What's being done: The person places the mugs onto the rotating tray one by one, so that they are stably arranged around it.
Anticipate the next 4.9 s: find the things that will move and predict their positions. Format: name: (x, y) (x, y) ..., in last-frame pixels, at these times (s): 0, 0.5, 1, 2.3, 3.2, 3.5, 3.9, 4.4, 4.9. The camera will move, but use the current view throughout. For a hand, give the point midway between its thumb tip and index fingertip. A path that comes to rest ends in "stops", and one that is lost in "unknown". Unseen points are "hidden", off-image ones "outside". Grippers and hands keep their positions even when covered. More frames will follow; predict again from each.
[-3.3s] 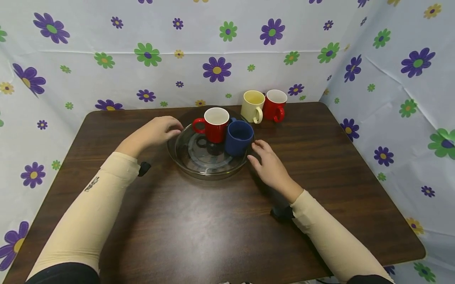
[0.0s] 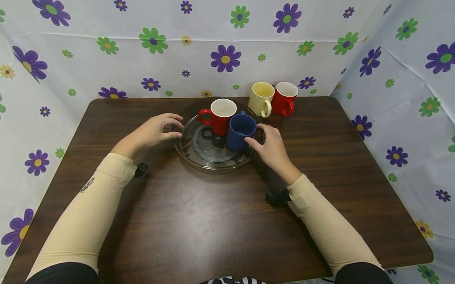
yellow mug: (261, 99) (261, 99) (261, 98) (261, 98) (264, 79) (258, 77) (245, 82) (222, 95) (207, 112)
right hand: (252, 131) (274, 109) (264, 105) (268, 106) (273, 91) (269, 89) (258, 96) (236, 111) (217, 128)

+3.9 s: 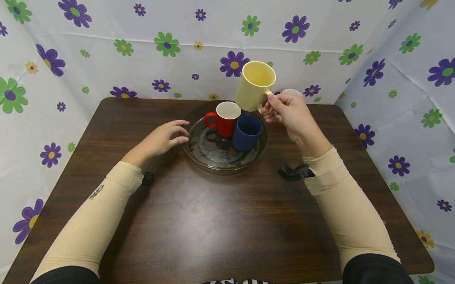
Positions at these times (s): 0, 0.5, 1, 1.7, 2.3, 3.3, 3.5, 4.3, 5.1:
yellow mug: (255, 86) (233, 98) (218, 113) (214, 127) (214, 131) (212, 135) (210, 134) (208, 130) (208, 130)
right hand: (267, 100) (245, 113) (226, 129) (217, 142) (214, 145) (208, 152) (205, 151) (199, 146) (202, 147)

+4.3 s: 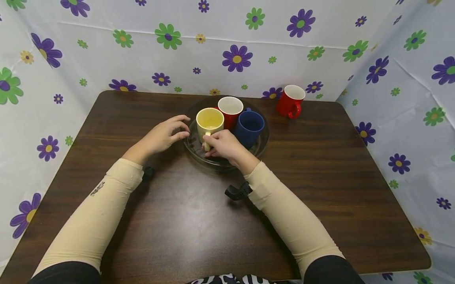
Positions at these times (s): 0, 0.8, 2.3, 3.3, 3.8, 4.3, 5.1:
left hand: (187, 133) (187, 134) (187, 137) (188, 140) (188, 140) (189, 142) (189, 144)
right hand: (201, 142) (204, 143) (259, 116) (299, 109) (295, 106) (297, 107) (303, 105)

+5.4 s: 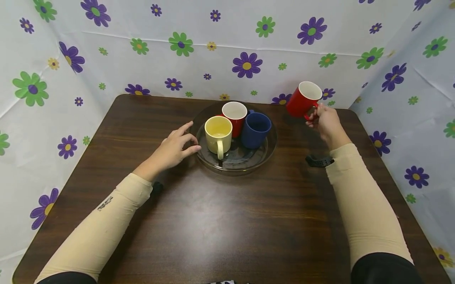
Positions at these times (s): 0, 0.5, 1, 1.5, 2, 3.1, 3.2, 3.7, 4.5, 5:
red mug with white inside: (304, 99) (301, 98) (297, 97) (273, 123) (256, 135) (244, 142) (242, 144) stops
right hand: (318, 107) (317, 105) (318, 107) (300, 127) (281, 135) (266, 140) (264, 142) (261, 143) stops

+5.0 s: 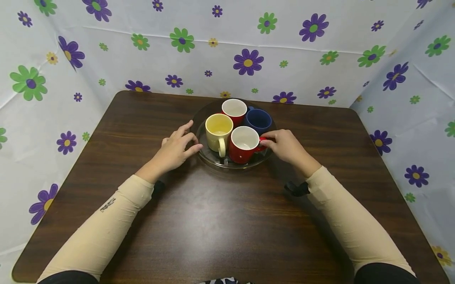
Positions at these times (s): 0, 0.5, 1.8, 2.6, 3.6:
left hand: (198, 147) (198, 147) (200, 146) (192, 138) (197, 122)
right hand: (261, 140) (269, 134) (280, 130) stops

